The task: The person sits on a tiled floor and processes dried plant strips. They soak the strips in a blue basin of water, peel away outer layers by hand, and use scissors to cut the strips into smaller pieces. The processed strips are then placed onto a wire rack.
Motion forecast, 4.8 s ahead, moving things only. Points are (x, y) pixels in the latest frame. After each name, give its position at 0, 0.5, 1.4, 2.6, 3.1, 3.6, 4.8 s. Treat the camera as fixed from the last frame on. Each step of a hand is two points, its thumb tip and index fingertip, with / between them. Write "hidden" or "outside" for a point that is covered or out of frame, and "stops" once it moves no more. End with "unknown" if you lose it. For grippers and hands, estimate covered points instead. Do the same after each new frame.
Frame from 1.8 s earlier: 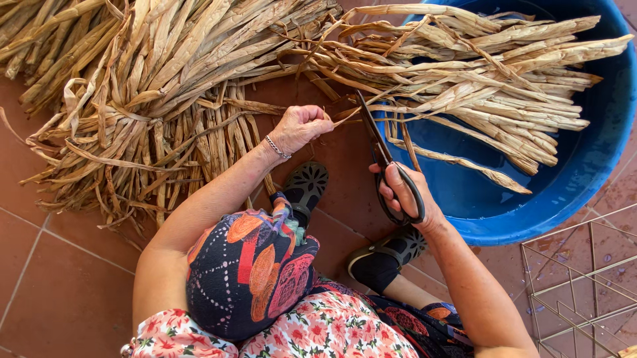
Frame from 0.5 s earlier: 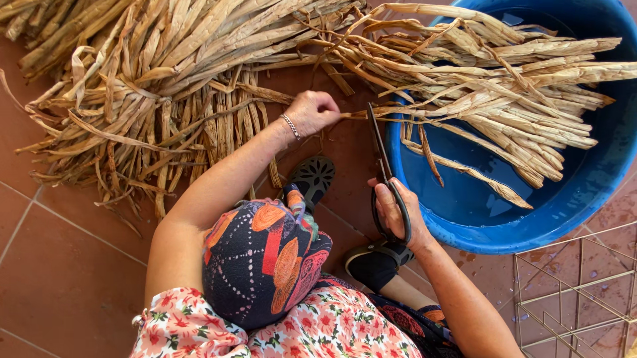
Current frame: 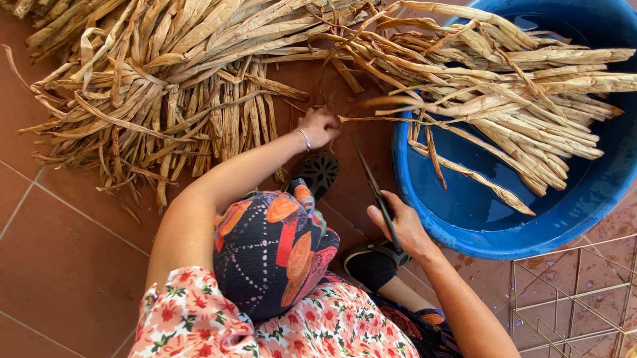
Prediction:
large black scissors: (380, 200) (349, 170) (366, 185) (401, 154) (400, 164) (407, 165) (381, 175)
left hand: (337, 135)/(338, 128) (323, 137)/(322, 140) (325, 91)/(323, 96) (318, 83)/(323, 70) (350, 125)/(354, 120) (358, 81)/(349, 63) (345, 106)/(340, 108)
right hand: (370, 209)/(378, 194) (344, 178)/(345, 174) (354, 191)/(363, 168) (401, 162)/(386, 164) (405, 172)/(386, 171) (412, 170)/(391, 172) (381, 181)/(368, 181)

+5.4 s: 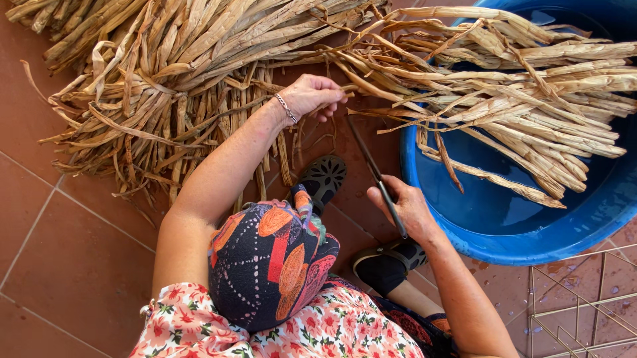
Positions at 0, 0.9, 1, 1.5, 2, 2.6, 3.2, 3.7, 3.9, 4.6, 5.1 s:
large black scissors: (380, 182) (384, 196) (401, 181) (422, 178) (415, 176) (403, 173) (429, 157) (409, 183) (403, 173) (395, 165) (390, 168)
left hand: (343, 96)/(344, 103) (336, 93)/(328, 89) (359, 75)/(353, 77) (385, 87)/(383, 83) (370, 128)/(366, 123) (362, 136)/(362, 131) (368, 77)/(357, 74) (345, 100)/(345, 103) (347, 112)/(344, 116) (318, 58)/(325, 36) (330, 70)/(331, 82)
right hand: (370, 191)/(377, 180) (375, 211)/(380, 196) (390, 196)/(390, 185) (426, 194)/(410, 182) (419, 184)/(399, 185) (411, 181)/(386, 178) (428, 166)/(413, 160) (423, 192)/(386, 188) (417, 183)/(384, 179) (398, 179)/(383, 175) (392, 183)/(377, 174)

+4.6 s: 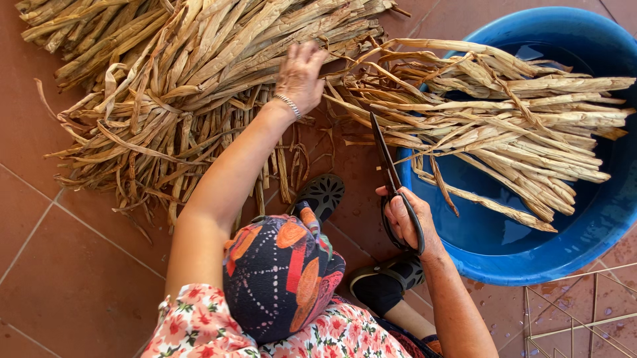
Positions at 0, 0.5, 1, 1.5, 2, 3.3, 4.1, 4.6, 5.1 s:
large black scissors: (392, 183) (387, 186) (358, 188) (345, 184) (416, 168) (423, 216) (390, 211) (380, 207) (340, 185)
left hand: (318, 79)/(325, 59) (330, 92)/(330, 102) (307, 122)/(312, 117) (306, 127)/(299, 117) (330, 112)/(323, 106) (379, 111)/(377, 109) (332, 136)/(331, 136) (306, 133)/(305, 126) (301, 145)/(298, 145)
right hand: (395, 196)/(380, 193) (390, 201)/(375, 192) (358, 198)/(352, 184) (341, 191)/(336, 192) (424, 165)/(399, 170) (427, 221)/(406, 222) (403, 216)/(375, 213) (386, 215)/(366, 204) (338, 193)/(329, 197)

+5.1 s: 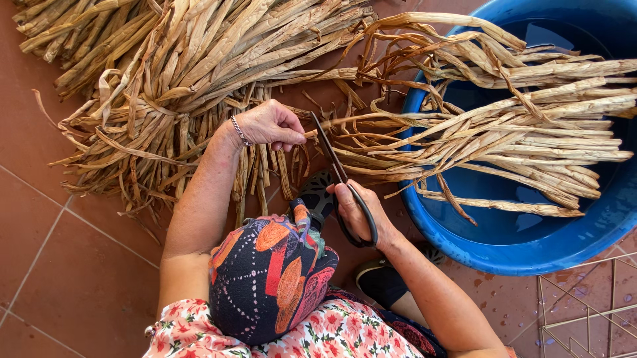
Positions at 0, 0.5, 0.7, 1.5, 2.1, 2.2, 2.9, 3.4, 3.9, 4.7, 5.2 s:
large black scissors: (342, 179) (379, 172) (377, 170) (357, 170) (404, 177) (405, 177) (394, 173) (377, 177) (369, 162) (427, 173) (413, 174)
left hand: (301, 141)/(299, 141) (317, 99)/(314, 102) (319, 102)/(321, 104) (306, 129)/(305, 124) (368, 88)/(376, 72) (367, 91)/(369, 89) (342, 98)/(339, 101) (333, 95)/(331, 89) (338, 109)/(327, 96) (399, 90)/(395, 70) (372, 80)/(378, 88)
right hand: (340, 187)/(332, 192) (384, 180)/(366, 180) (381, 179)/(364, 177) (350, 177)/(344, 179) (413, 181)/(388, 181) (413, 182)/(389, 180) (395, 187)/(383, 176) (379, 189)/(372, 174) (366, 168)/(358, 167) (435, 178)/(411, 174) (417, 184)/(398, 176)

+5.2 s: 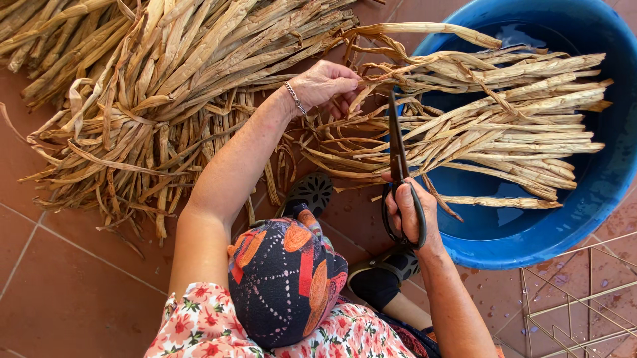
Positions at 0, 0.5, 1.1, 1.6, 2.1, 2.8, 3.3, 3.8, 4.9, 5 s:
large black scissors: (399, 174) (394, 173) (403, 173) (399, 162) (410, 170) (409, 183) (405, 178) (390, 180) (346, 162) (345, 162)
left hand: (356, 82)/(361, 89) (360, 87)/(362, 75) (385, 80)/(382, 73) (364, 113)/(364, 114) (344, 62)/(352, 63) (363, 80)/(358, 82) (369, 86)/(369, 89) (330, 95)/(353, 79) (321, 112)/(309, 97) (321, 112)/(309, 98)
right hand: (404, 184)/(385, 176) (399, 183)/(380, 175) (413, 186)/(388, 171) (410, 166)/(381, 164) (421, 172)/(392, 172) (416, 192)/(394, 184) (409, 190)/(390, 179) (393, 193)/(380, 181) (348, 169)/(337, 166) (343, 169)/(337, 169)

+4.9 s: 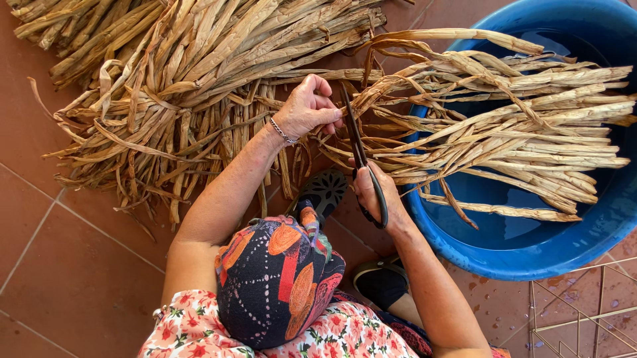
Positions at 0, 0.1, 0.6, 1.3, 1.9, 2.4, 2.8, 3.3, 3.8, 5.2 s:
large black scissors: (360, 161) (359, 161) (453, 181) (542, 246) (438, 233) (400, 216) (397, 232) (604, 341) (476, 302) (458, 268)
loose bunch of dried plant strips: (510, 121) (510, 121) (510, 121) (492, 118) (493, 120) (494, 121) (494, 119) (486, 125) (476, 125) (446, 92)
left hand: (339, 110)/(328, 93) (339, 109)/(328, 94) (341, 142)/(339, 114) (388, 108)/(381, 109) (398, 97)/(401, 102) (405, 98)/(406, 106) (397, 97)/(398, 101) (336, 95)/(370, 63) (375, 148)/(378, 133) (465, 183)/(451, 188)
right hand: (362, 169)/(350, 164) (357, 168)/(350, 167) (449, 196)/(439, 182) (553, 267)/(520, 246) (424, 265)/(446, 219) (383, 241)/(413, 203) (379, 244)/(408, 242) (552, 349)/(571, 325) (458, 306)/(473, 312) (468, 164)/(450, 165)

